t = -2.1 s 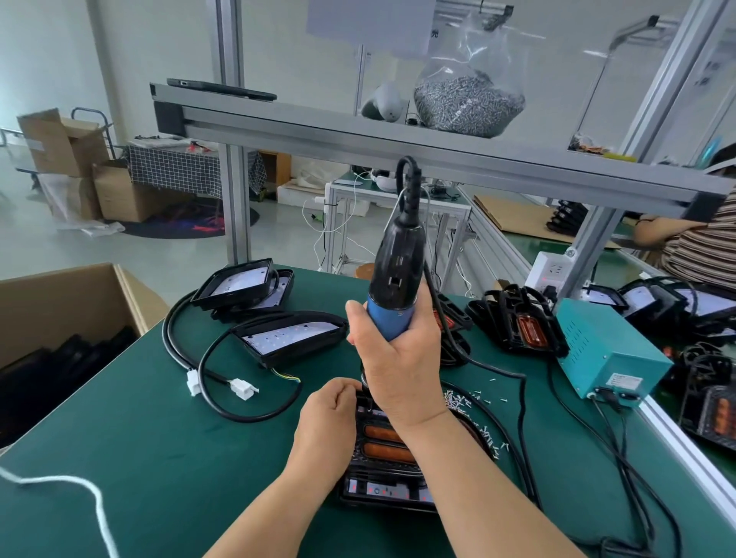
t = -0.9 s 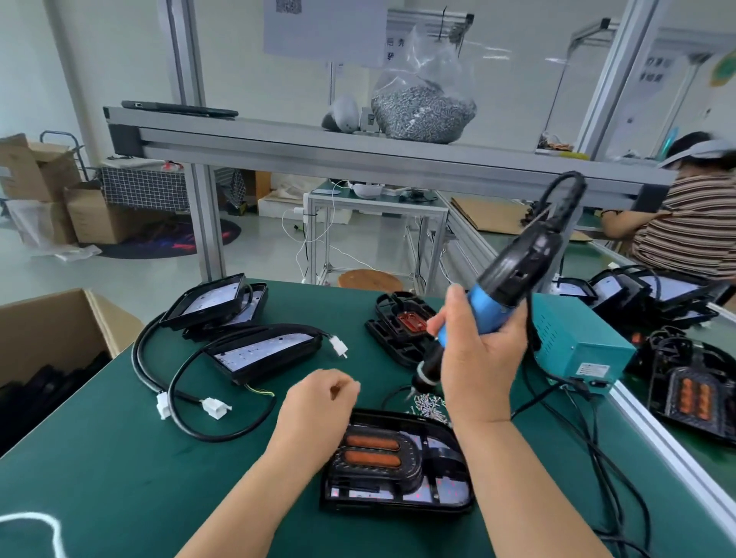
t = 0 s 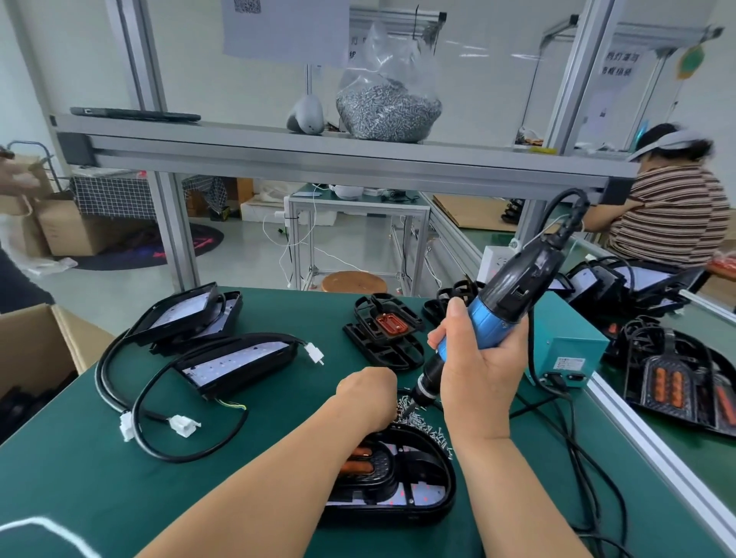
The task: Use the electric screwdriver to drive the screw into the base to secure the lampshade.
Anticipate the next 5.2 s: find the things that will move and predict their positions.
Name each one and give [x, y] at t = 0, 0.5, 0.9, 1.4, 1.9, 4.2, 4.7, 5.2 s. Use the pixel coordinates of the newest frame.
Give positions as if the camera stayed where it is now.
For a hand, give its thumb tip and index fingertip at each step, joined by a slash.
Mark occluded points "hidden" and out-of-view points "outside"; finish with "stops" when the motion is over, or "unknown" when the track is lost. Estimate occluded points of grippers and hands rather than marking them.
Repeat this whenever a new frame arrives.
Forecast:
blue and black electric screwdriver: [495, 316] [505, 299] [495, 278] [475, 279] [456, 278] [283, 386] [285, 381] [316, 353]
assembled black lamp with orange strips: [385, 474] [385, 474] [385, 474] [385, 474] [385, 474] hidden hidden [414, 464]
small silver screw: hidden [387, 392] [362, 390] [354, 388] [348, 393] hidden hidden hidden
left hand: [370, 400]/[376, 407] [380, 390]/[376, 394] [358, 396]/[371, 378] [356, 396]/[369, 377] [349, 397]/[362, 377] unknown
right hand: [456, 302]/[476, 291] [465, 282]/[487, 274] [450, 255]/[479, 243] [434, 253]/[459, 234] [414, 256]/[439, 243] [234, 410]/[248, 393] [235, 411]/[253, 391] [270, 374]/[289, 352]

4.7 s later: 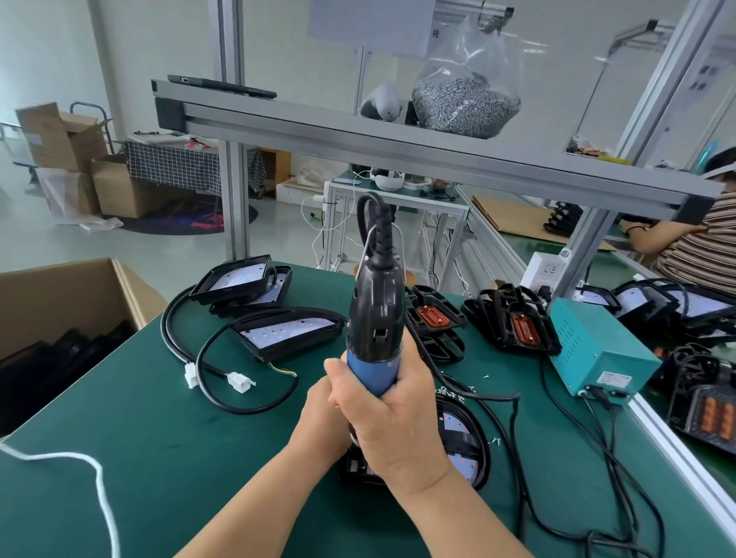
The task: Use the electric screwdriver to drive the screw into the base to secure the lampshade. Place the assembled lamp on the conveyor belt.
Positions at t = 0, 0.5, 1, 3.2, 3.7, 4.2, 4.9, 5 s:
blue and black electric screwdriver: [375, 349] [401, 327] [423, 321] [553, 457] stops
assembled black lamp with orange strips: hidden [455, 451] [397, 451] [420, 381] [435, 385] [452, 389] [509, 300] [508, 302]
right hand: [325, 369]/[342, 353] [355, 341]/[369, 324] [380, 328]/[394, 327] [437, 350]/[402, 354] unknown

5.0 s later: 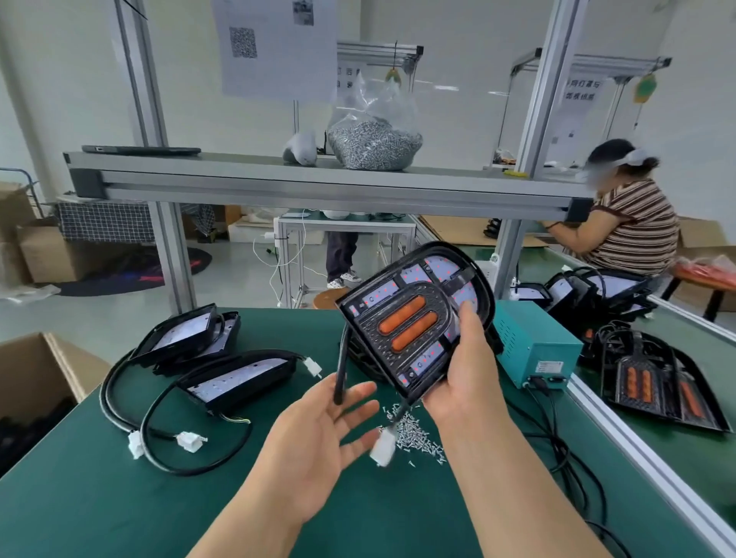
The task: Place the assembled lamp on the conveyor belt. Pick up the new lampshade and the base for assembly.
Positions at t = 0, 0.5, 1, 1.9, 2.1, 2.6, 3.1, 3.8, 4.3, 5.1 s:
assembled black lamp with orange strips: [416, 320] [552, 308] outside hidden hidden hidden hidden hidden hidden hidden
black lamp base with white LED board and cable: [238, 382] [238, 382] [238, 382] [238, 382] [238, 382] [238, 382] [238, 382] [238, 382] [238, 382] [268, 379]
left hand: [338, 383]/[355, 383] [455, 315]/[509, 356] outside unknown
right hand: [459, 300]/[419, 301] [562, 291]/[526, 290] outside unknown

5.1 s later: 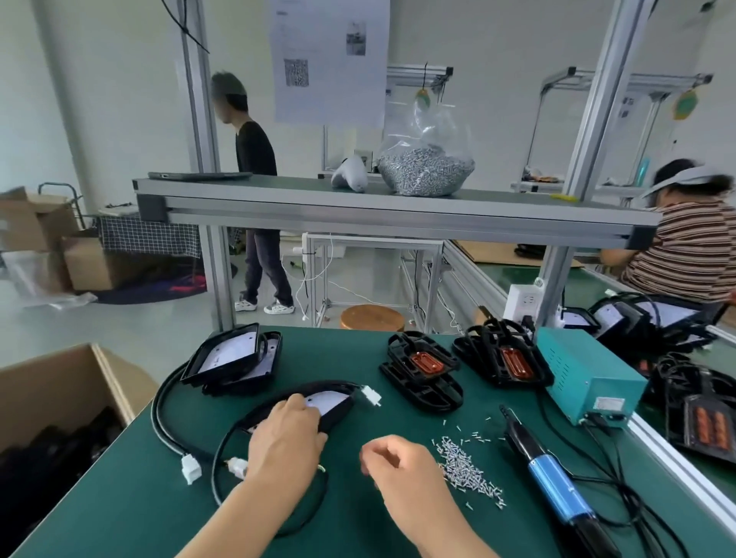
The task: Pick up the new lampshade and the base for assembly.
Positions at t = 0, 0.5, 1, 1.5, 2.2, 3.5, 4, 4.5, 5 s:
black lamp base with white LED board and cable: [316, 406] [390, 479] [386, 502] [413, 510] [433, 517] [466, 538] stops
black lampshade frame with orange strips: [422, 383] [422, 383] [422, 383] [422, 383] [422, 383] [416, 370] [408, 381] [411, 465] [428, 489]
left hand: [327, 422]/[314, 418] [369, 447]/[349, 470] [305, 430]/[313, 434] [371, 446]/[369, 446] [410, 448]/[434, 443] [435, 381]/[431, 373] [424, 326]/[435, 326] [466, 398]/[471, 384] [432, 551]/[446, 451]
right hand: [363, 455]/[353, 463] [389, 457]/[370, 469] [385, 485]/[371, 487] [387, 498]/[380, 484] [457, 457]/[447, 436] [461, 467]/[449, 474] [459, 464]/[448, 467] [470, 413]/[462, 407] [491, 433]/[474, 463]

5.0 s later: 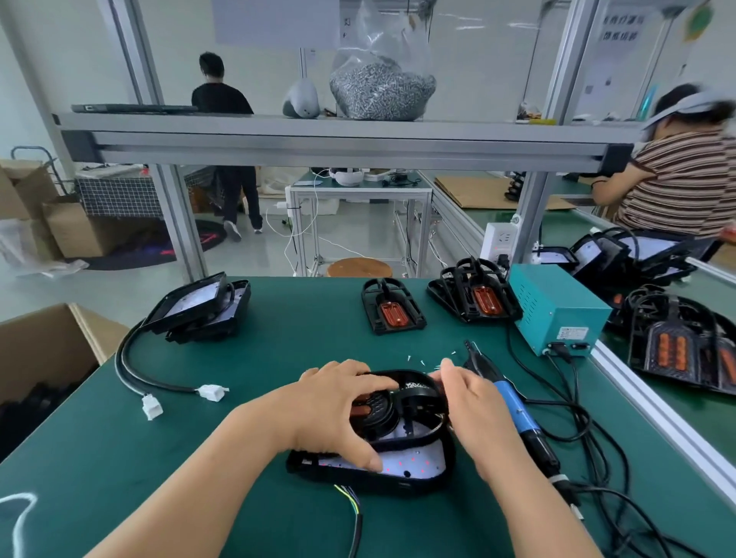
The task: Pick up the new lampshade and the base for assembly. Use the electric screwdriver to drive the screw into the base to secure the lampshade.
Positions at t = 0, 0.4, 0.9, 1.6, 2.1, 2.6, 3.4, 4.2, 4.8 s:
blue and black electric screwdriver: [517, 414] [517, 414] [517, 414] [517, 414] [504, 403] [522, 325] [531, 289] [555, 243] [548, 251]
black lampshade frame with orange strips: [385, 416] [377, 428] [383, 460] [397, 447] [416, 449] [401, 442] stops
small silver screw: hidden hidden hidden hidden hidden hidden hidden [401, 358] [414, 370]
left hand: [375, 467]/[398, 381] [366, 481]/[399, 404] [383, 516]/[410, 427] [408, 513]/[394, 392] [439, 527]/[410, 393] [386, 347]/[397, 354] [403, 345]/[399, 353] [401, 362]/[411, 368] [406, 359]/[422, 369]
right hand: [444, 362]/[428, 391] [451, 376]/[426, 400] [454, 376]/[421, 394] [466, 366]/[462, 368] [480, 425]/[512, 405] [488, 334]/[500, 320] [488, 282]/[502, 288] [495, 230]/[532, 211] [487, 241]/[521, 223]

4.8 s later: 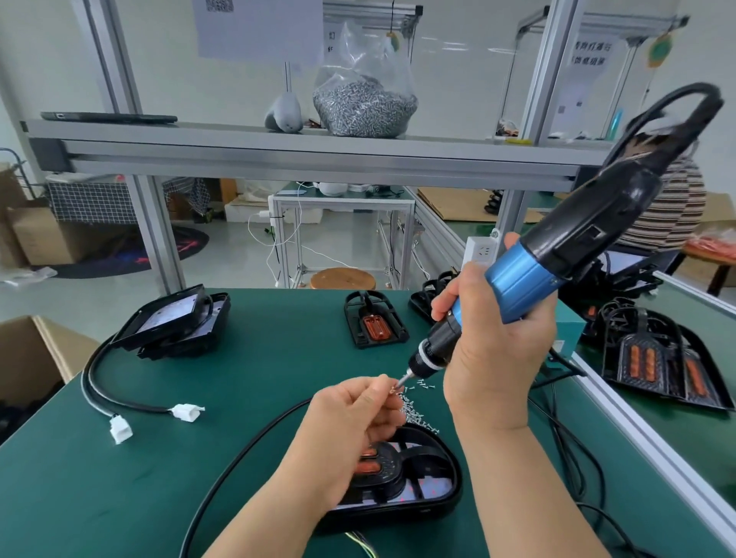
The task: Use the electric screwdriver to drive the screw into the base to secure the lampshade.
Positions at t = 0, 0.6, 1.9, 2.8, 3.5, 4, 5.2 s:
blue and black electric screwdriver: [523, 278] [447, 328] [397, 334] [476, 312] [485, 316] [521, 278] [477, 314]
small silver screw: hidden hidden hidden hidden hidden [387, 385] [422, 455]
left hand: [388, 377]/[403, 387] [376, 434]/[373, 415] [372, 431]/[372, 431] [365, 381]/[379, 380] [367, 376]/[368, 379] [387, 382]/[392, 390] [394, 430]/[384, 410]
right hand: [466, 263]/[498, 247] [402, 337]/[422, 323] [364, 350]/[383, 343] [435, 310]/[452, 305] [443, 314]/[461, 310] [472, 262]/[500, 254] [426, 325]/[443, 318]

